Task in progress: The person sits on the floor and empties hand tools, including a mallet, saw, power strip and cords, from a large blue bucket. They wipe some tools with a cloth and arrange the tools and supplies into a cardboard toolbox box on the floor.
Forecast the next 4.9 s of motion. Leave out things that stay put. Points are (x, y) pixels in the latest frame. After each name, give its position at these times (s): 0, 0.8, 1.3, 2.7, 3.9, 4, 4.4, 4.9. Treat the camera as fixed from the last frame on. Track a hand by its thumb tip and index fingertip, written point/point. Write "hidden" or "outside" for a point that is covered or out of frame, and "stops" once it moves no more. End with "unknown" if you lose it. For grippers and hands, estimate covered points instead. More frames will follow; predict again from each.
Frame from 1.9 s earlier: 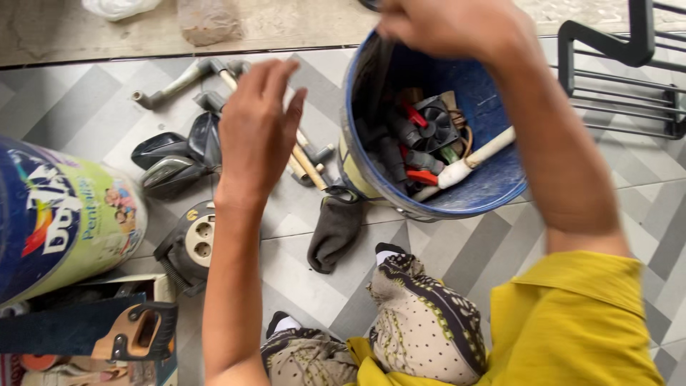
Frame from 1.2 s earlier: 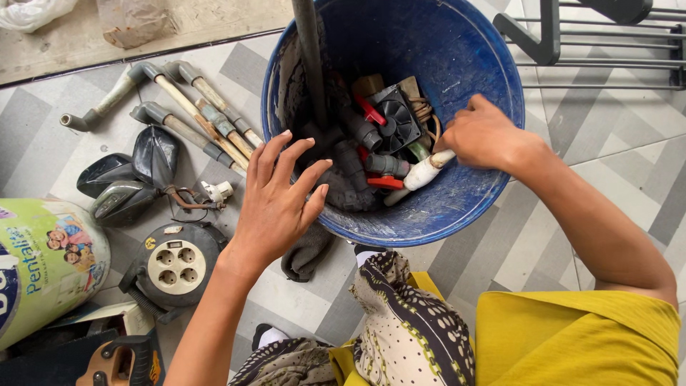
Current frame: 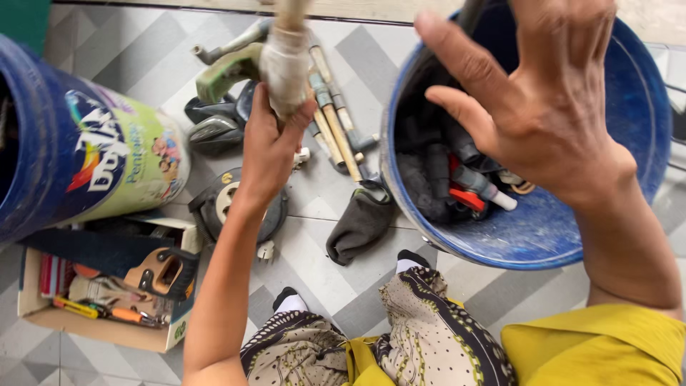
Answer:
white pipe with green tap: (283, 59) (351, 103) (323, 104) (298, 111) (320, 110) stops
grey valve with red handle: hidden hidden hidden hidden (470, 94) (462, 75) (328, 84) (322, 163)
left hand: (311, 106)/(293, 97) (367, 120)/(365, 126) (339, 125)/(327, 124) (328, 123)/(310, 116) (362, 101)/(353, 87) (364, 96)/(367, 81) (325, 97)/(326, 73) (327, 165)/(312, 158)
right hand: (459, 103)/(439, 42) (511, 46)/(524, 11) (536, 66)/(548, 25) (435, 102)/(461, 88) (498, 110)/(523, 82) (499, 94)/(508, 57) (430, 107)/(432, 54) (482, 97)/(493, 75)

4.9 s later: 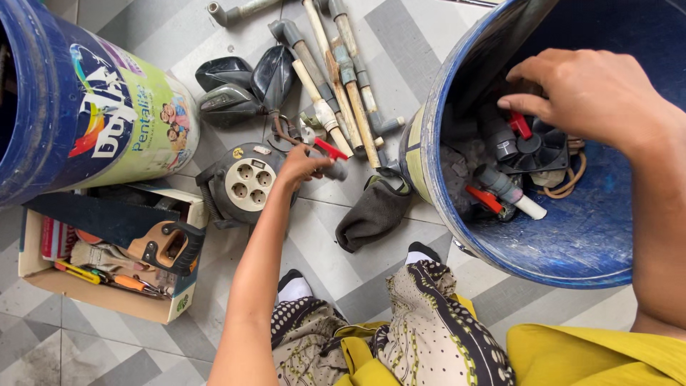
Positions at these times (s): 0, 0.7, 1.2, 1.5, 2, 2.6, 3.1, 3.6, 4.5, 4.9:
grey valve with red handle: (327, 160) (329, 179) (336, 172) (351, 167) stops
grey valve with red handle: (506, 134) (482, 138) (493, 138) (540, 114) (413, 122) (316, 172) (318, 181) (322, 185) stops
grey PVC tee fitting: (431, 123) (431, 123) (431, 123) (431, 123) hidden hidden (437, 123) (455, 107) (338, 129) (327, 175)
left hand: (331, 161)/(316, 153) (331, 177)/(323, 179) (329, 173)/(313, 164) (324, 142)/(304, 130) (402, 152)/(400, 101) (330, 185)/(312, 176) (333, 188)/(307, 181) (333, 187)/(312, 178) (333, 134)/(328, 125) (328, 174)/(307, 159)
right hand: (508, 105)/(522, 78) (478, 137)/(491, 117) (468, 138)/(489, 112) (514, 122)/(542, 91) (403, 165)/(418, 77) (513, 134)/(516, 108) (454, 132)/(453, 133) (466, 121)/(465, 123) (453, 142)/(458, 92) (498, 138)/(499, 128)

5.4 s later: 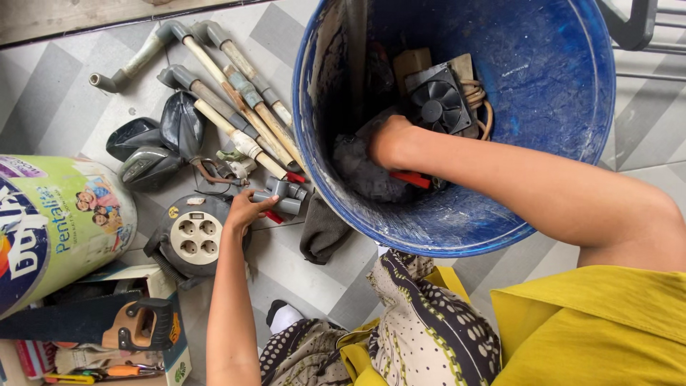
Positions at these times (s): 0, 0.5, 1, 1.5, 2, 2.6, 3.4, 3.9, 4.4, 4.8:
orange-handled valve with white pipe stub: (415, 178) (425, 167) (356, 159) (249, 156) (266, 165) (257, 173) stops
black computer fan: (437, 104) (437, 104) (437, 104) (437, 104) (431, 122) (492, 64) (190, 233) (213, 234) (193, 255) (193, 255)
putty knife with black and yellow handle: (423, 78) (423, 78) (423, 78) (423, 78) (423, 78) (423, 78) (423, 78) (423, 78) (420, 113) (418, 136)
left hand: (276, 199)/(260, 191) (270, 189)/(241, 177) (289, 191)/(300, 146) (254, 163)/(257, 165) (275, 174)/(256, 177) (233, 147)/(219, 146) (33, 176)/(27, 176) (56, 178)/(45, 179) (69, 134)/(59, 125) (94, 143)/(80, 131)
right hand: (398, 165)/(389, 156) (412, 153)/(395, 142) (418, 95)/(392, 76) (457, 80)/(469, 54) (431, 99)/(440, 86) (492, 50)/(485, 30) (190, 210)/(201, 205) (219, 215)/(219, 206) (324, 174)/(332, 169) (415, 149)/(431, 137)

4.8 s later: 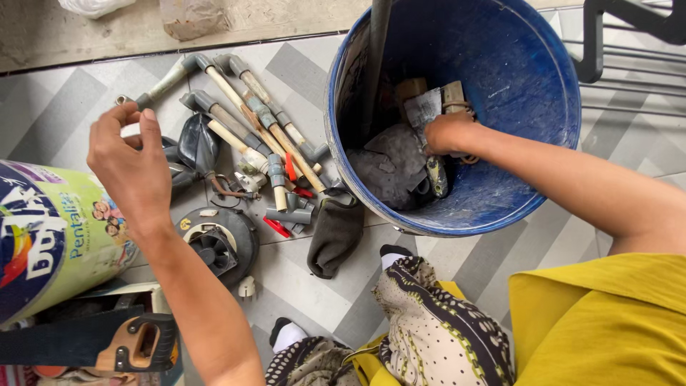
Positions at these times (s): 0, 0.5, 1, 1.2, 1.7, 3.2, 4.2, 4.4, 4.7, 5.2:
putty knife with black and yellow handle: (431, 145) (449, 138) (286, 187) (246, 213) (250, 253) (259, 235) (256, 248) (263, 241) (235, 238) (254, 232)
dark grey and green cloth: (336, 233) (336, 233) (336, 233) (336, 233) (329, 234) (317, 161) (304, 191) (325, 152) (317, 252) (293, 200)
left hand: (147, 120)/(134, 109) (160, 123)/(139, 114) (297, 235)/(305, 213) (273, 243)/(274, 207) (267, 241)/(276, 238) (275, 222)/(292, 198) (278, 220)/(277, 211) (278, 217)/(283, 214) (251, 223)/(260, 226) (288, 220)/(281, 199)
right hand: (428, 156)/(443, 146) (440, 143)/(453, 143) (326, 227)/(361, 222) (267, 229)/(291, 225) (336, 227)/(326, 191) (321, 142)/(309, 134) (325, 159)/(315, 152) (366, 136)/(359, 125) (296, 260)/(291, 228) (304, 237)/(290, 212)

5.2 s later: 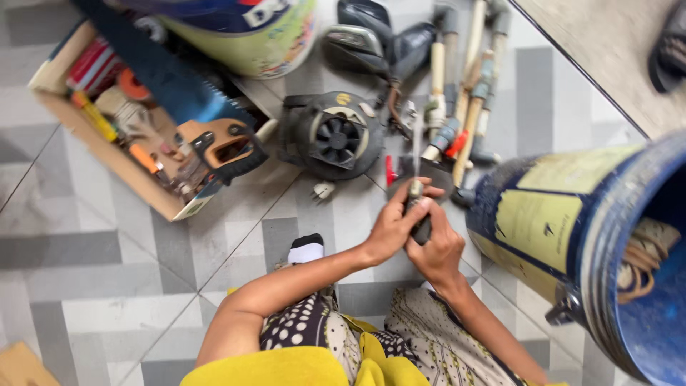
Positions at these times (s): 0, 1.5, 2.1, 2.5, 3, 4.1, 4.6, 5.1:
putty knife with black and yellow handle: (417, 188) (140, 160) (198, 150) (240, 166) (258, 161) (152, 161) (182, 132) (184, 134)
dark grey and green cloth: (426, 188) (396, 219) stops
hand saw with wooden handle: (177, 91) (177, 91) (201, 110) (205, 113) (212, 110) (224, 134) (167, 175) (167, 175)
left hand: (427, 202)/(430, 181) (167, 155)/(164, 163) (210, 167)/(198, 161) (230, 174)/(234, 169) (245, 171)/(251, 166) (165, 168)/(138, 166) (192, 157)/(171, 147) (196, 159)/(174, 149)
right hand: (408, 221)/(427, 196) (270, 184)/(252, 158) (281, 172)/(268, 151) (278, 169)/(265, 150) (280, 166)/(266, 148) (283, 190)/(270, 182) (238, 220)/(234, 205) (278, 141)/(254, 108)

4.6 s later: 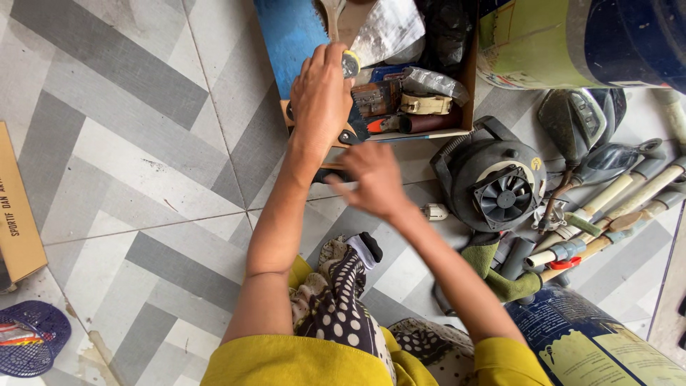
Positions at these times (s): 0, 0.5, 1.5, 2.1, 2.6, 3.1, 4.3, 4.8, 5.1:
putty knife with black and yellow handle: (370, 45) (369, 50) (377, 61) (407, 96) (449, 141) (471, 163) (460, 122) (421, 106) hidden
dark red sandpaper roll: (431, 122) (431, 122) (417, 129) (544, 121) (519, 182) (553, 216) (538, 181) (499, 161) (559, 186)
cream block with clear plastic packet: (429, 96) (429, 96) (429, 96) (429, 96) (429, 96) (430, 115) (440, 44) (437, 59) (443, 100)
left hand: (349, 80)/(341, 49) (352, 86)/(341, 53) (356, 97)/(351, 66) (379, 116)/(384, 94) (425, 160)/(428, 136) (393, 99)/(452, 90) (421, 65)/(409, 27) (422, 75)/(413, 42) (414, 104)/(421, 81)
right hand: (336, 183)/(345, 166) (415, 121)/(429, 69) (416, 133)/(421, 129) (520, 120)/(534, 96) (492, 138)/(483, 131) (528, 172)/(518, 175) (520, 135)/(507, 134) (457, 107)/(449, 108) (505, 128)/(491, 125)

